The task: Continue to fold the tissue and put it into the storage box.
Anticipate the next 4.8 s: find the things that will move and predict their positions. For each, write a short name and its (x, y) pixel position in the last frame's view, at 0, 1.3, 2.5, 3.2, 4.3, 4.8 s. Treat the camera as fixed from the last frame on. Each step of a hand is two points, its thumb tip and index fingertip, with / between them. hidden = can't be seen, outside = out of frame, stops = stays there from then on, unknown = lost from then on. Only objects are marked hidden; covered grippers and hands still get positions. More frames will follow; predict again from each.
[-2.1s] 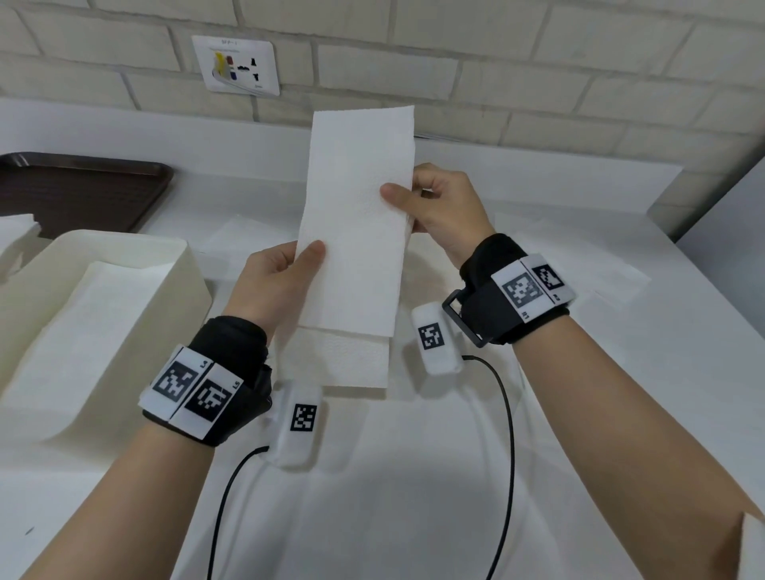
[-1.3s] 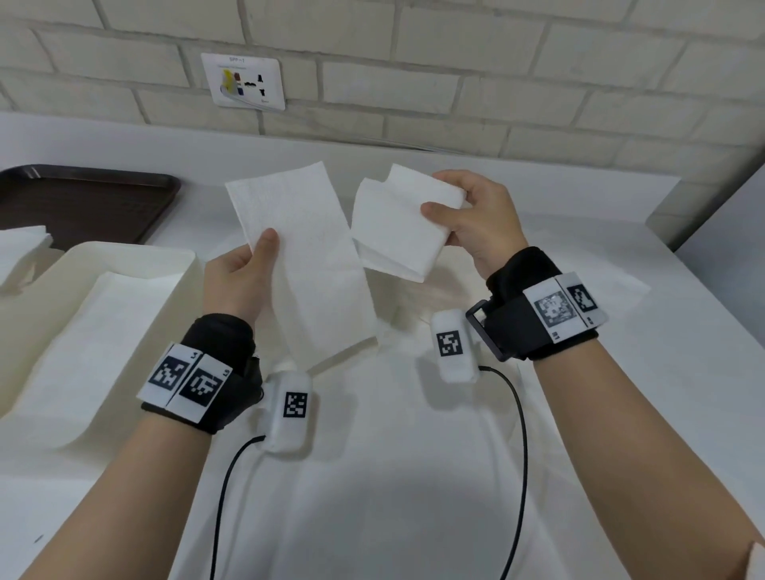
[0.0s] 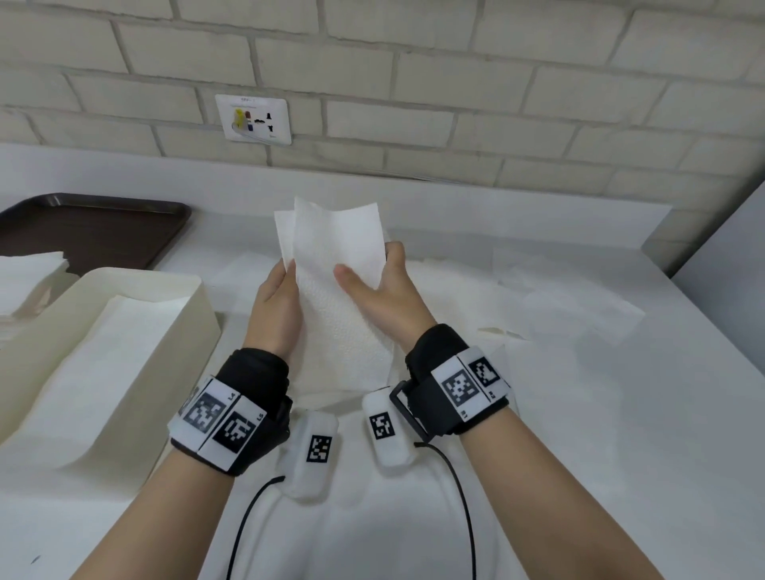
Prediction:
white folded tissues: (338, 299) (305, 279) (291, 278) (303, 295) (320, 289) (297, 280)
left hand: (301, 256)/(324, 252) (300, 303)/(269, 248) (284, 289)/(264, 260) (280, 309)/(276, 285) (295, 311)/(296, 293) (282, 309)/(273, 285)
right hand: (339, 261)/(363, 249) (316, 297)/(328, 266) (327, 289)/(332, 273) (360, 272)/(331, 264) (349, 288)/(352, 263) (331, 293)/(329, 268)

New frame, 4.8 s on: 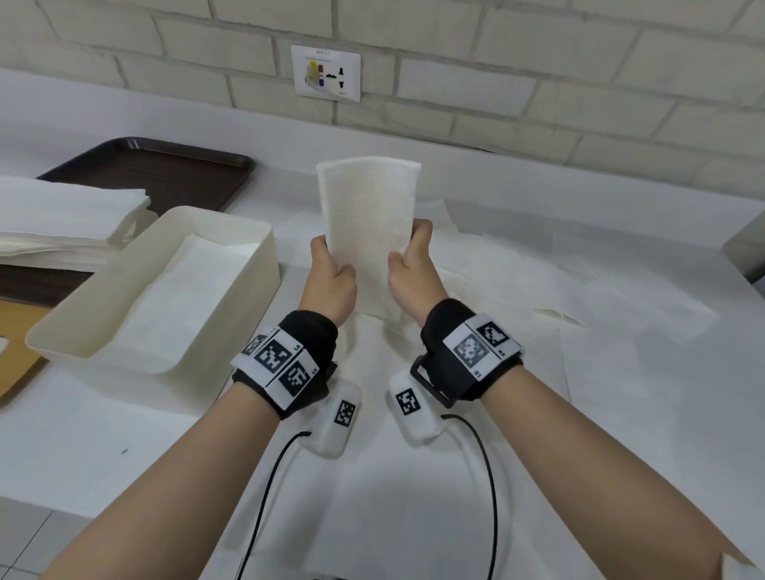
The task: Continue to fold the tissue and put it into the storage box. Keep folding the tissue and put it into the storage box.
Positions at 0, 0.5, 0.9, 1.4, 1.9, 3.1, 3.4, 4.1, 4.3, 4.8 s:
white folded tissues: (368, 233) (326, 280) (210, 236) (178, 290) (176, 295) (185, 296) stops
white folded tissues: hidden hidden hidden hidden hidden hidden (346, 261) (400, 180) (398, 191) (408, 208)
left hand: (346, 262)/(338, 239) (307, 284)/(304, 261) (180, 256)/(188, 233) (156, 336)/(160, 298) (153, 322)/(156, 298) (351, 269)/(354, 278) (354, 286)/(355, 296) (369, 173)/(360, 190) (382, 158)/(382, 161) (390, 162)/(388, 144)
right hand: (395, 252)/(396, 227) (346, 218)/(343, 184) (284, 164)/(252, 154) (241, 237)/(219, 236) (233, 239)/(222, 238) (369, 288)/(379, 273) (393, 278)/(377, 274) (419, 208)/(415, 194) (422, 206)/(415, 193) (411, 241)/(413, 214)

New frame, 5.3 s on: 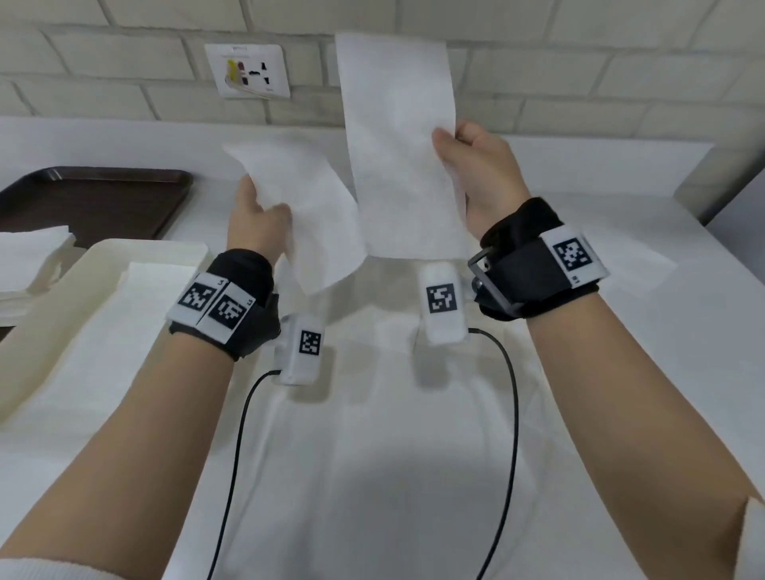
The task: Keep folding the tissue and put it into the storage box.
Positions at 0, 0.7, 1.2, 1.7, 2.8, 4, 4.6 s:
white folded tissues: (305, 215) (398, 259) (381, 303) (376, 309) (361, 271) (434, 311) (462, 309)
white tissue sheet: hidden hidden (469, 341) (447, 329) (505, 286) (439, 312) (464, 310)
left hand: (284, 216)/(285, 175) (383, 242)/(382, 226) (355, 292)/(367, 267) (349, 305)/(361, 275) (335, 268)/(357, 233) (408, 246)/(427, 250) (450, 292)/(439, 255)
right hand: (425, 137)/(423, 145) (429, 248)/(428, 238) (494, 416)/(461, 342) (479, 330)/(462, 330) (518, 192)/(508, 180) (453, 269)/(473, 254) (504, 297)/(494, 268)

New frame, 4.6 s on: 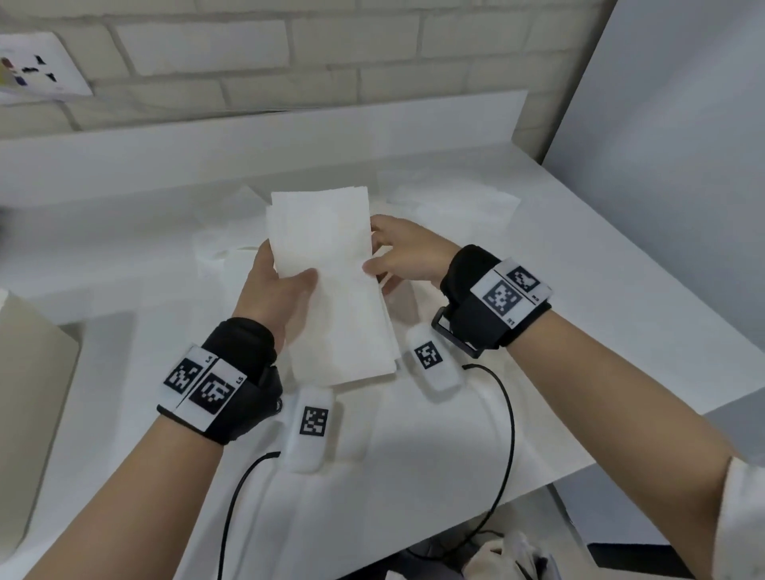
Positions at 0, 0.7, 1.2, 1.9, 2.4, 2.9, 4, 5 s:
white folded tissues: (332, 285) (330, 300) (322, 295) (309, 258) (344, 266) (351, 266) (376, 205) (388, 221)
white tissue sheet: (332, 285) (331, 300) (323, 295) (308, 258) hidden hidden hidden hidden
white tissue sheet: (460, 209) (458, 219) (442, 205) (368, 231) (348, 268) (353, 269) hidden hidden
left hand: (314, 271)/(297, 236) (310, 282)/(300, 246) (297, 281)/(295, 247) (295, 224)/(300, 197) (310, 226)/(317, 210) (309, 221)/(302, 213) (369, 232)/(339, 182) (363, 241)/(352, 214)
right hand: (366, 263)/(354, 237) (483, 248)/(487, 225) (461, 194)/(450, 180) (371, 153)/(363, 151) (349, 213)/(380, 187) (360, 256)/(375, 219) (404, 224)/(414, 204) (413, 246)/(422, 222)

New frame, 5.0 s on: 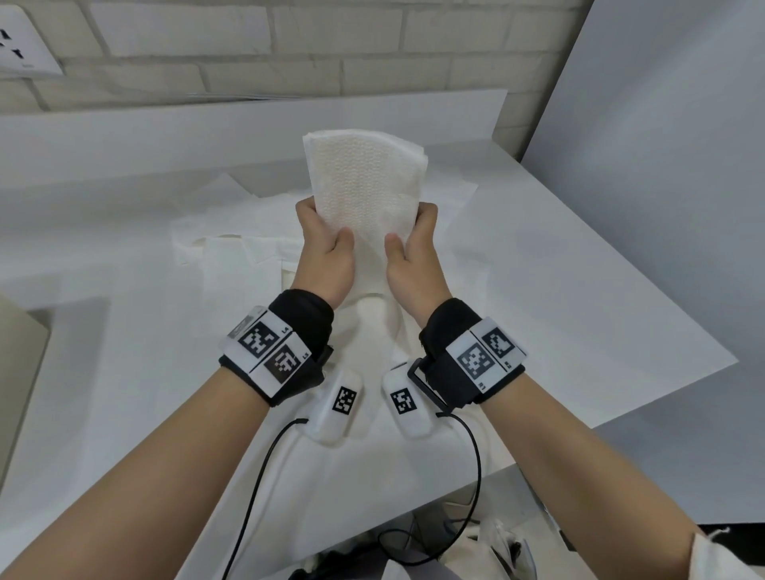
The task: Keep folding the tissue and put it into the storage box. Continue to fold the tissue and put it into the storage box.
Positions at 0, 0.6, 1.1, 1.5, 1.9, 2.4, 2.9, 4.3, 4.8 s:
white folded tissues: (366, 209) (376, 224) (352, 263) (350, 254) (310, 227) (174, 284) outside outside outside
left hand: (341, 228)/(330, 201) (328, 211)/(319, 182) (351, 279)/(331, 256) (337, 258)/(304, 236) (292, 251)/(298, 240) (137, 315)/(101, 249) outside outside (83, 297)/(97, 288)
right hand: (390, 234)/(399, 211) (412, 204)/(395, 193) (405, 255)/(383, 242) (399, 242)/(380, 227) (336, 216)/(331, 205) (200, 205)/(181, 188) outside outside (248, 297)/(244, 273)

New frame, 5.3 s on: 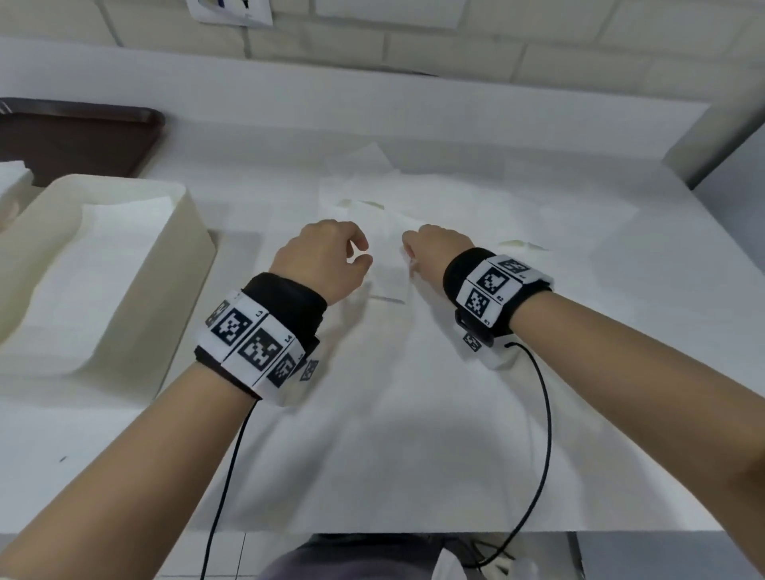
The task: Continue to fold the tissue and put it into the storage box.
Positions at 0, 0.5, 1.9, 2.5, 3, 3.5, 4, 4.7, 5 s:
white folded tissues: (387, 257) (394, 228) (420, 158) (454, 185) (467, 212) (466, 232) (451, 221) (450, 197) (453, 190)
white tissue sheet: hidden hidden hidden hidden (560, 225) (545, 232) (578, 174) (575, 111) (547, 147)
left hand: (366, 250)/(365, 244) (388, 274)/(384, 203) (416, 49)/(441, 47) (433, 159)/(439, 128) (466, 183)/(459, 161) (454, 202)/(459, 182) (424, 195)/(439, 116) (449, 159)/(466, 145) (460, 125)/(498, 142)
right hand: (424, 255)/(414, 254) (408, 192)/(408, 192) (441, 49)/(443, 56) (617, 98)/(622, 94) (569, 245)/(584, 222) (562, 248)/(557, 241) (618, 156)/(605, 156) (609, 81)/(596, 78) (626, 63)/(591, 82)

